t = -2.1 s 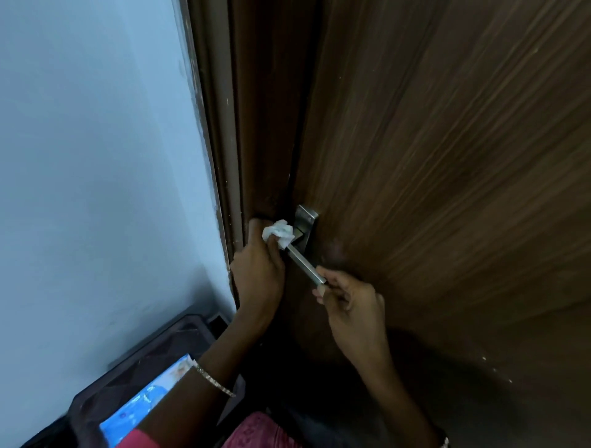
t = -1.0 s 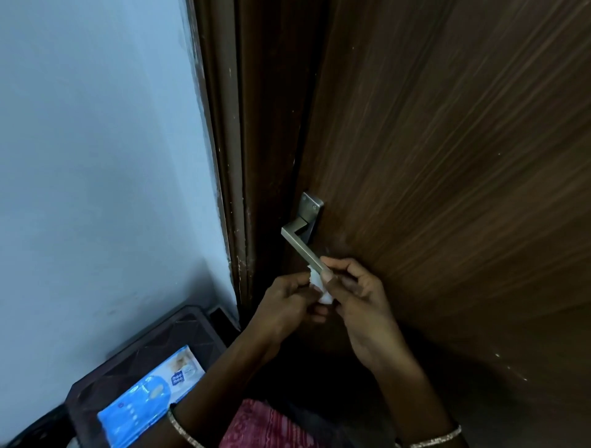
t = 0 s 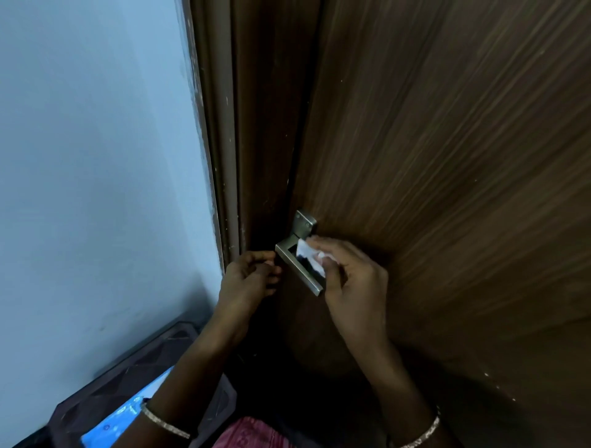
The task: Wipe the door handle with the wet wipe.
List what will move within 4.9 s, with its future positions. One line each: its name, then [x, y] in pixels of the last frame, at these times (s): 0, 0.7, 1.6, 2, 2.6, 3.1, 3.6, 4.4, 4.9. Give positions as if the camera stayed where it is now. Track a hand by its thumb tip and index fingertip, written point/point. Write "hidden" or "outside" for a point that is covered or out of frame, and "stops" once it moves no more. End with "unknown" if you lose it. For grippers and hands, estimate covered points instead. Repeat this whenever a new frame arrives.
white wet wipe: [312, 255] [308, 223] [295, 258] [291, 217] [288, 224] [283, 236] [305, 255] [318, 266] [316, 298]
left hand: [267, 261]/[276, 254] [280, 262]/[292, 256] [295, 270]/[296, 264] [269, 233]/[276, 209] [281, 226]/[292, 245] [283, 266]/[296, 257] [294, 272]/[303, 259] [300, 292]/[314, 284] [275, 269]/[288, 266]
right hand: [327, 255]/[315, 235] [310, 248]/[311, 229] [306, 266]/[303, 251] [305, 283]/[306, 258] [296, 287]/[306, 257] [303, 291]/[308, 258] [309, 292]/[308, 255] [315, 282]/[321, 271] [318, 299]/[328, 269]

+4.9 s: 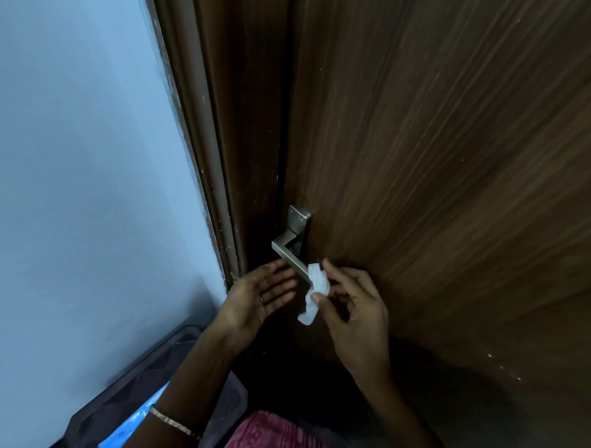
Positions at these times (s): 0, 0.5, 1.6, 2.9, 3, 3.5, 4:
white wet wipe: [315, 292] [307, 295] [273, 236] [269, 232] [267, 244] [316, 298] [288, 220]
left hand: [273, 266]/[286, 263] [278, 261]/[289, 257] [264, 288]/[271, 283] [267, 241]/[278, 248] [272, 254]/[286, 256] [327, 301]/[341, 300] [272, 221]/[273, 215]
right hand: [317, 293]/[325, 262] [317, 294]/[314, 279] [273, 245]/[269, 231] [319, 283]/[316, 267] [319, 283]/[316, 267] [325, 286]/[316, 273] [318, 295]/[318, 281]

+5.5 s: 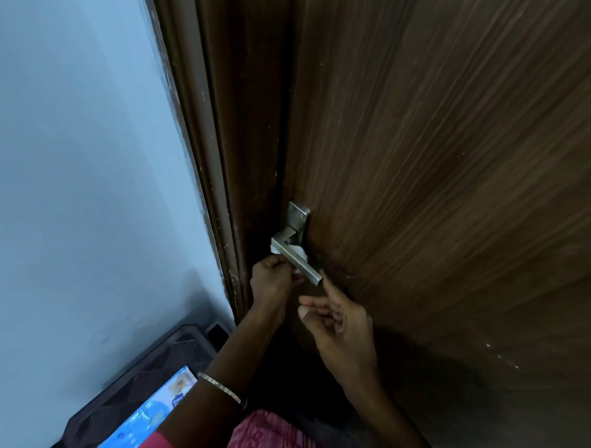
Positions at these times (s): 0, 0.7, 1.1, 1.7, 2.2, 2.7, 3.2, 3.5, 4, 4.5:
white wet wipe: [290, 251] [286, 249] [285, 243] [289, 243] [284, 216] [299, 202] [290, 237] [278, 247] [289, 271] [321, 297]
left hand: [295, 265]/[304, 262] [283, 252]/[285, 244] [269, 243]/[278, 239] [268, 237]/[276, 234] [275, 221]/[278, 209] [296, 212]/[294, 201] [276, 225]/[283, 230] [267, 236]/[272, 238] [280, 261]/[286, 261] [278, 257]/[288, 273]
right hand: [301, 310]/[319, 268] [302, 309]/[320, 271] [302, 311]/[321, 273] [296, 311]/[315, 279] [301, 310]/[315, 279] [301, 312]/[314, 280] [299, 312]/[316, 279] [315, 301]/[316, 280] [311, 262]/[279, 263] [328, 296]/[311, 282]

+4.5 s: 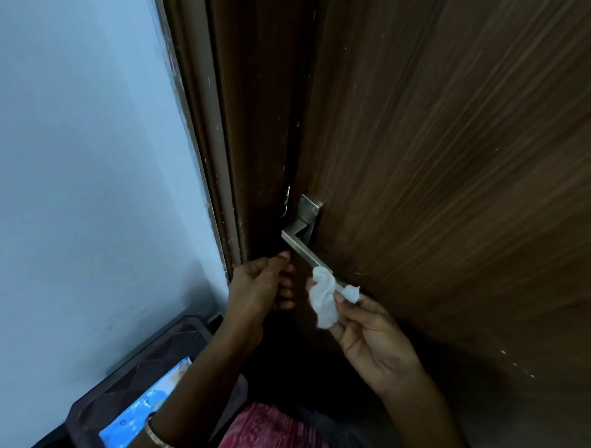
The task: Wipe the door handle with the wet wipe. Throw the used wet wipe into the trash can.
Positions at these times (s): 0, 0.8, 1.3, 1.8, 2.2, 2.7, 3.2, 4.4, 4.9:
white wet wipe: [327, 296] [289, 249] [313, 289] [298, 246] [313, 248] [321, 221] [337, 241] outside outside
left hand: [284, 253]/[294, 270] [282, 259]/[290, 251] [283, 258]/[280, 244] [284, 257]/[283, 219] [285, 253]/[288, 224] [288, 247]/[290, 224] [283, 248]/[282, 229] outside outside
right hand: [335, 296]/[317, 280] [295, 256]/[289, 232] [311, 291]/[305, 286] [309, 255]/[300, 252] [310, 248]/[308, 249] [321, 220]/[324, 210] [346, 238]/[344, 225] outside outside

